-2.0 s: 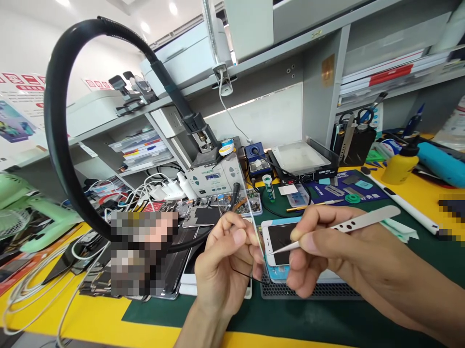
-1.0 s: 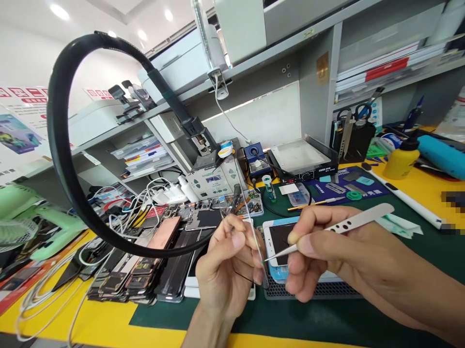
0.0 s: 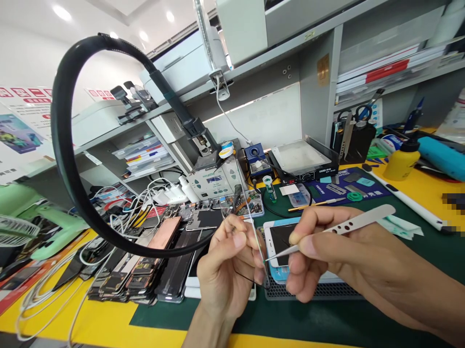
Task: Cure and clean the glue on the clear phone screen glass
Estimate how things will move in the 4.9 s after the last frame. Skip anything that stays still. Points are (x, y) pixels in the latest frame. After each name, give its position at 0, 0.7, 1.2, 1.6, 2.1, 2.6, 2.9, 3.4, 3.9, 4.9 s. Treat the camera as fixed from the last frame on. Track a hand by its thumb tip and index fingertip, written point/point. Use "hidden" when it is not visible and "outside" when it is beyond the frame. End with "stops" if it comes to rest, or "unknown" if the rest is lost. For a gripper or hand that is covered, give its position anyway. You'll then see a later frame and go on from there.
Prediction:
silver metal tweezers: (331, 231) (319, 224) (325, 229) (323, 233) (320, 234) (319, 234) (318, 234) (319, 235) (318, 236) (329, 229)
right hand: (294, 238)/(303, 254) (293, 226)/(278, 237) (295, 235)/(294, 251) (299, 239)/(295, 245) (295, 244)/(290, 247) (292, 243)/(289, 249) (293, 244)/(290, 251) (293, 244)/(290, 251) (293, 247)/(293, 256) (298, 237)/(300, 244)

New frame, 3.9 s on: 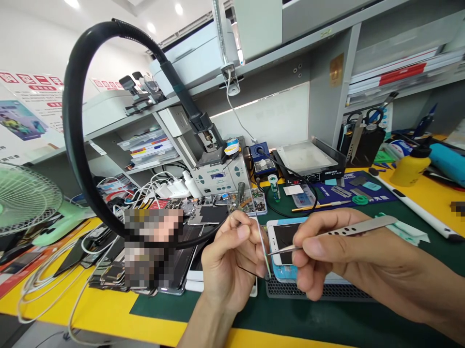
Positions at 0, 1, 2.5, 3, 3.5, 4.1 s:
silver metal tweezers: (332, 235) (344, 228) (343, 232) (341, 233) (338, 234) (337, 233)
right hand: (305, 244)/(304, 253) (311, 235)/(312, 242) (306, 246)/(307, 255) (305, 243)/(307, 253) (305, 245)/(306, 255) (306, 244)/(304, 250)

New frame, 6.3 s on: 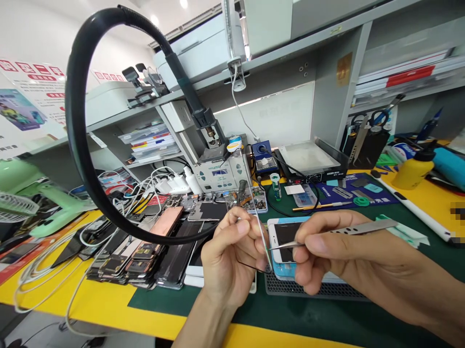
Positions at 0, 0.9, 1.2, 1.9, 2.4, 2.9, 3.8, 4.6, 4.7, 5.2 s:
right hand: (307, 240)/(302, 244) (307, 241)/(302, 246) (308, 241)/(304, 246) (305, 241)/(302, 248) (305, 239)/(302, 248) (306, 228)/(304, 237) (297, 218)/(308, 247) (301, 218)/(311, 250) (299, 216)/(308, 249) (300, 214)/(312, 251)

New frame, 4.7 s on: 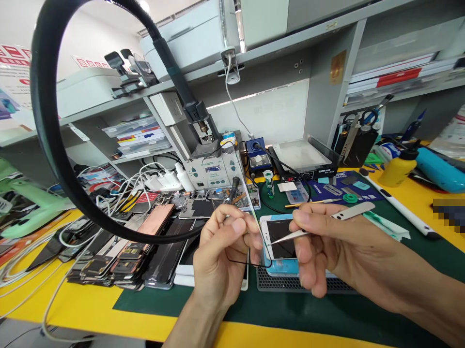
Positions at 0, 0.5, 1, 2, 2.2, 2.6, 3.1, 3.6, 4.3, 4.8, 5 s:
clear phone screen glass with black border: (232, 206) (232, 206) (200, 200) (194, 201) stops
silver metal tweezers: (323, 223) (323, 223) (340, 176) (283, 165) (283, 166) (286, 166) (286, 167) (287, 170) (281, 177) (284, 179) (285, 180)
left hand: (245, 221)/(240, 220) (247, 221)/(241, 221) (222, 208)/(214, 206) (216, 209)/(212, 208) stops
right hand: (291, 213)/(300, 246) (293, 211)/(303, 248) (296, 173)/(302, 176) (269, 171)/(270, 173) (269, 171)/(270, 173) (269, 171)/(272, 173) (269, 171)/(274, 174) (269, 173)/(272, 172) (268, 178)/(269, 174) (268, 181)/(268, 177) (268, 182)/(269, 178)

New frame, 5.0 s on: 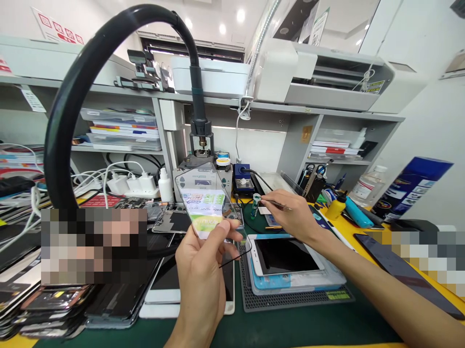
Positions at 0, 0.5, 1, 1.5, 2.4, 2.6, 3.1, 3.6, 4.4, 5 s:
clear phone screen glass with black border: (210, 209) (211, 209) (216, 211) (240, 219) (239, 217) (242, 218) (244, 220) (244, 220) (243, 219) (240, 219)
silver metal tweezers: (275, 203) (278, 205) (304, 198) (309, 223) (311, 234) (307, 235) (305, 236) (304, 236) (309, 235) (314, 236)
left hand: (232, 219)/(222, 216) (233, 217)/(224, 215) (236, 217)/(226, 216) (255, 226)/(246, 231) (251, 229)/(246, 229) (249, 230)/(247, 232) (248, 231)/(246, 230) (248, 231)/(247, 232) (246, 229)/(245, 229) (246, 228)/(242, 232)
right hand: (262, 203)/(261, 200) (265, 204)/(264, 201) (288, 194)/(285, 198) (299, 223)/(297, 231) (300, 238)/(296, 242) (295, 237)/(292, 243) (294, 237)/(290, 247) (293, 237)/(289, 245) (295, 236)/(288, 239) (305, 240)/(296, 241)

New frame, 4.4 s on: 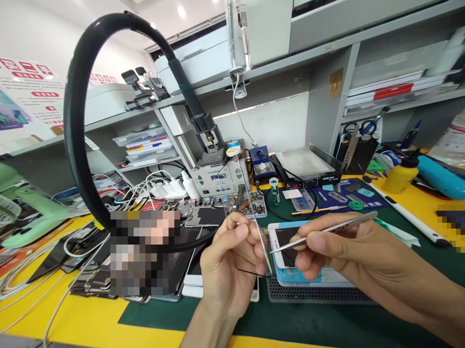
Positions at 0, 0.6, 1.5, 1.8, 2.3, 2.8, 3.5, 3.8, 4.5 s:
silver metal tweezers: (325, 231) (329, 234) (334, 242) (332, 242) (332, 243) (333, 243) (333, 243) (334, 243) (342, 239)
right hand: (304, 233)/(296, 236) (314, 239)/(304, 240) (311, 239)/(308, 248) (312, 241)/(307, 249) (314, 243)/(310, 254) (317, 244)/(313, 255) (310, 240)/(309, 253) (314, 243)/(309, 255) (316, 236)/(316, 248)

